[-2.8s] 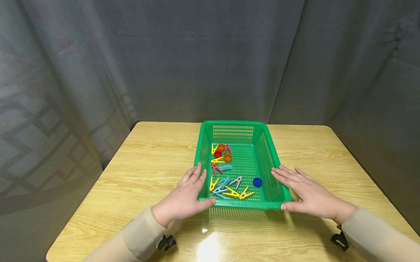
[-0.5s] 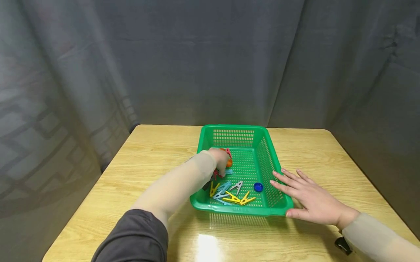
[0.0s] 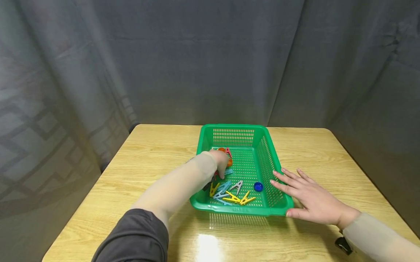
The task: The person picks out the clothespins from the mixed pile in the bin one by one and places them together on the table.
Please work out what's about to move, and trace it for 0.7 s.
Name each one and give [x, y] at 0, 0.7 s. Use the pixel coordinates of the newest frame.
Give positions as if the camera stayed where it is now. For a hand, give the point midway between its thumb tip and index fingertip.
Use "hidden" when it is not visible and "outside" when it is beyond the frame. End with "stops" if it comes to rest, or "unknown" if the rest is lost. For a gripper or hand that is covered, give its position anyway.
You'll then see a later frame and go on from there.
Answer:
light blue clothespin: [228, 172] [238, 159]
left hand: [227, 173] [237, 162]

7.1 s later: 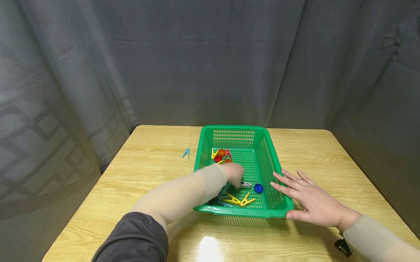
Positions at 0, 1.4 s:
gray clothespin: [245, 185] [224, 136]
left hand: [239, 185] [222, 139]

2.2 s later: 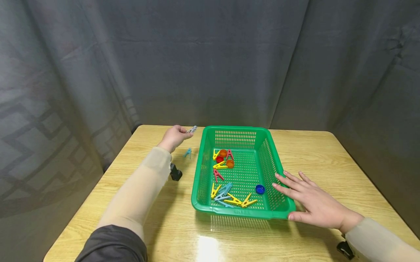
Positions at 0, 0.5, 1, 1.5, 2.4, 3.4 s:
gray clothespin: [192, 130] [184, 136] [183, 147] [182, 150] [182, 152] hidden
left hand: [191, 134] [183, 141] [182, 151] [183, 157] [181, 151] [215, 135]

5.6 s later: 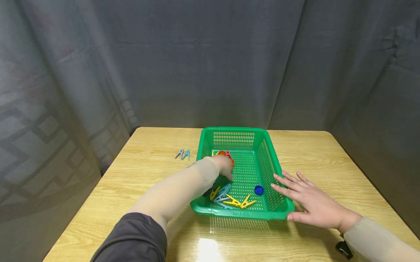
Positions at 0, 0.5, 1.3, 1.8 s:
left hand: [232, 179] [235, 179] [237, 175] [242, 170]

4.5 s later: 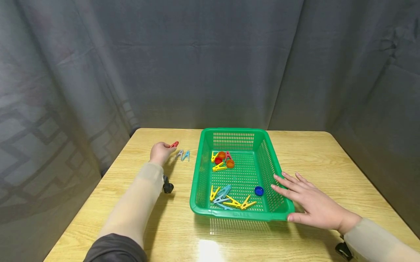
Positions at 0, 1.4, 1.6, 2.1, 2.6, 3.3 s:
red clothespin: [174, 145] [175, 152] [175, 152] [175, 154] hidden hidden
left hand: [173, 149] [174, 158] [174, 156] [178, 145] [190, 138] [211, 134]

